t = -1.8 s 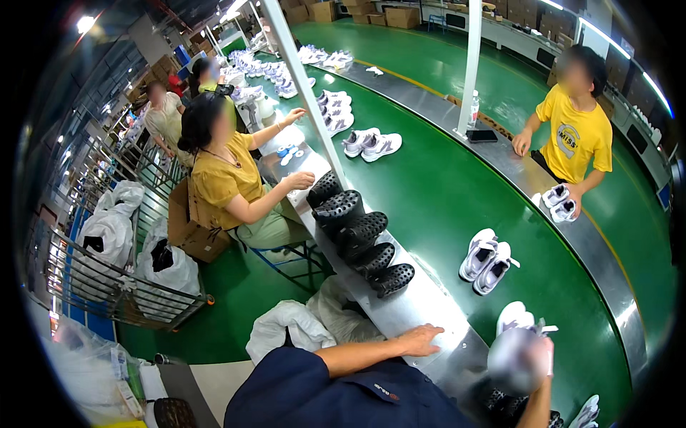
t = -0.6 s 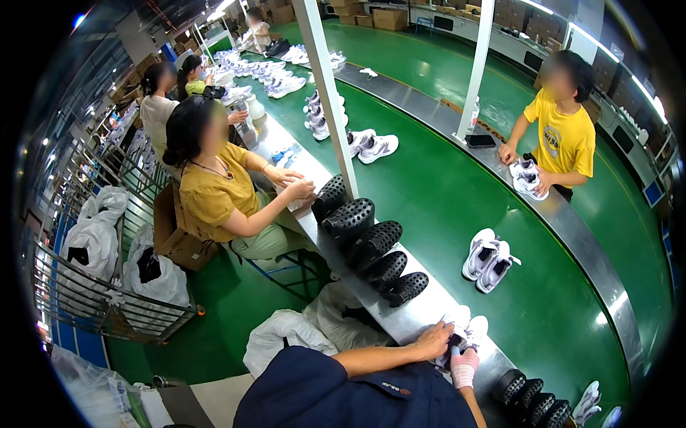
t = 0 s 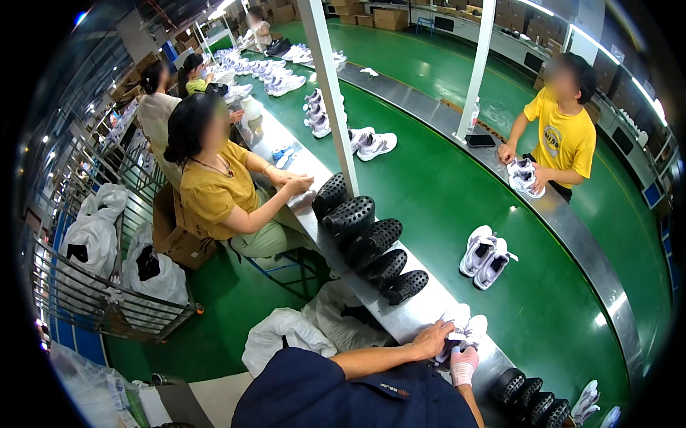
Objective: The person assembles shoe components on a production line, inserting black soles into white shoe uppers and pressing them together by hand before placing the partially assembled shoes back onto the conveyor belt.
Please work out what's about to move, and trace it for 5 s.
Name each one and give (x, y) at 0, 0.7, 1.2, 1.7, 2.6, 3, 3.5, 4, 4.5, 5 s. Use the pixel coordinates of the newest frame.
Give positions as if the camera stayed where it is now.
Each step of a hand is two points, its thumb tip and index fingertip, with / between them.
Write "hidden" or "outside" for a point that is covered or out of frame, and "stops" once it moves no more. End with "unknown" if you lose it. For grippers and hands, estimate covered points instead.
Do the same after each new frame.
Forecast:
white sneaker with lilac strap: (454, 321) (454, 321) (454, 321) (454, 320) (454, 321) (445, 335) (452, 327) stops
white sneaker with lilac strap: (474, 332) (474, 331) (474, 331) (474, 331) (473, 332) (469, 339) (474, 335) (466, 351) (476, 351) (477, 352)
left hand: (440, 338)/(450, 330) (442, 338)/(450, 331) (443, 340)/(451, 330) (446, 342)/(454, 330) (447, 344)/(449, 334) (434, 347)/(433, 338) (460, 346)/(466, 340) (473, 342)/(469, 336) (473, 345)/(472, 338) (471, 350)/(473, 342)
right hand: (457, 348)/(462, 351) (457, 348)/(462, 350) (457, 347)/(462, 351) (456, 347)/(461, 352) (455, 346)/(461, 352) (459, 355)/(463, 353) (460, 355)/(465, 357) (467, 356)/(468, 359) (490, 390)/(502, 393) (492, 396)/(497, 405)

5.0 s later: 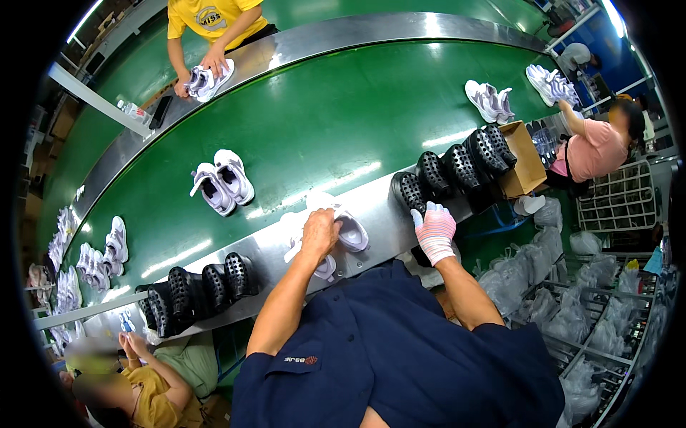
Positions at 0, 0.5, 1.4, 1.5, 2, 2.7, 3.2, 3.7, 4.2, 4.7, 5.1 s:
white sneaker with lilac strap: (343, 223) (321, 216) (325, 214) (327, 212) (340, 209) (344, 211) (340, 212) (342, 224) (325, 223) (315, 229) (315, 229)
black perforated shoe insert: (409, 193) (398, 201) (379, 228) (379, 231) (369, 227) (355, 223) hidden hidden hidden hidden hidden
left hand: (339, 225)/(332, 219) (390, 207)/(368, 175) (352, 217)/(342, 203) (351, 218)/(345, 208) (363, 211)/(360, 209) (342, 234)/(322, 204) (348, 244)/(338, 221) (300, 267)/(285, 257) (251, 287)/(232, 287) (267, 258)/(251, 247) (262, 242)/(276, 248)
right hand: (414, 213)/(429, 210) (409, 225)/(419, 210) (386, 232)/(404, 231) (384, 237)/(401, 234) (369, 229)/(371, 226) (354, 228)/(361, 217) (359, 229)/(364, 227) (364, 238)/(378, 229) (331, 245)/(334, 241) (303, 273)/(297, 276) (304, 279)/(307, 265)

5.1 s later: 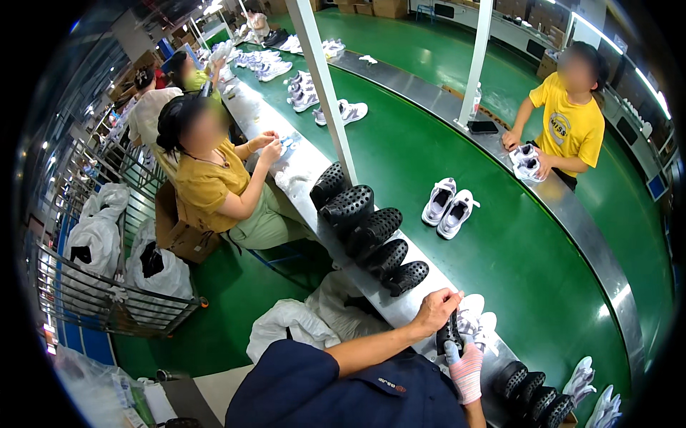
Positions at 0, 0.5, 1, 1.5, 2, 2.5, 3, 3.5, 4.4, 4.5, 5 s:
white sneaker with lilac strap: (468, 314) (462, 318) (472, 311) (447, 312) (462, 317) (458, 316) (458, 320) (448, 312) (469, 239) stops
white sneaker with lilac strap: (485, 331) (485, 331) (485, 331) (485, 331) (485, 331) (485, 331) (481, 332) (471, 324) (478, 253) stops
black perforated shoe insert: (449, 335) (459, 360) (453, 353) (454, 343) (455, 333) (444, 331) hidden hidden hidden hidden hidden
left hand: (459, 294)/(455, 306) (452, 327)/(450, 314) (460, 329)/(460, 325) (458, 331)/(457, 329) (443, 334)/(452, 306) (436, 325)/(445, 304) (432, 333)/(433, 323) (443, 355)/(446, 349) (442, 335)/(453, 319) (436, 339)/(447, 321) unknown
right hand: (448, 342)/(453, 338) (461, 366)/(465, 373) (452, 361)/(462, 369) (444, 348)/(447, 345) (450, 340)/(465, 332) (448, 335)/(450, 335) (462, 352)/(468, 357) (463, 347)/(469, 344) (463, 363)/(464, 369) stops

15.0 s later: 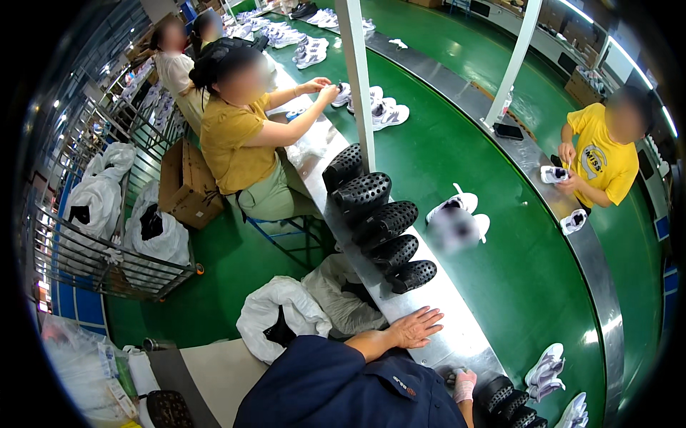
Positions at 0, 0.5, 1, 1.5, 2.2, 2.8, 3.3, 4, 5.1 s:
white sneaker with loose strap: (543, 365) (543, 365) (543, 365) (543, 365) (543, 365) (538, 341) (468, 318) (482, 326) (459, 312)
white sneaker with loose strap: (550, 379) (550, 379) (550, 379) (550, 379) (550, 379) (547, 353) (490, 340) (481, 350) (471, 335)
black perforated shoe insert: hidden hidden hidden hidden (497, 391) (497, 391) (497, 391) (497, 393) (459, 365)
right hand: (455, 370)/(453, 370) (455, 369)/(453, 370) (456, 369)/(454, 369) (453, 370)/(452, 370) (530, 361)/(532, 360) (528, 356)/(532, 357) (439, 352)/(448, 353) (481, 403)/(491, 408) (454, 371)/(452, 381)

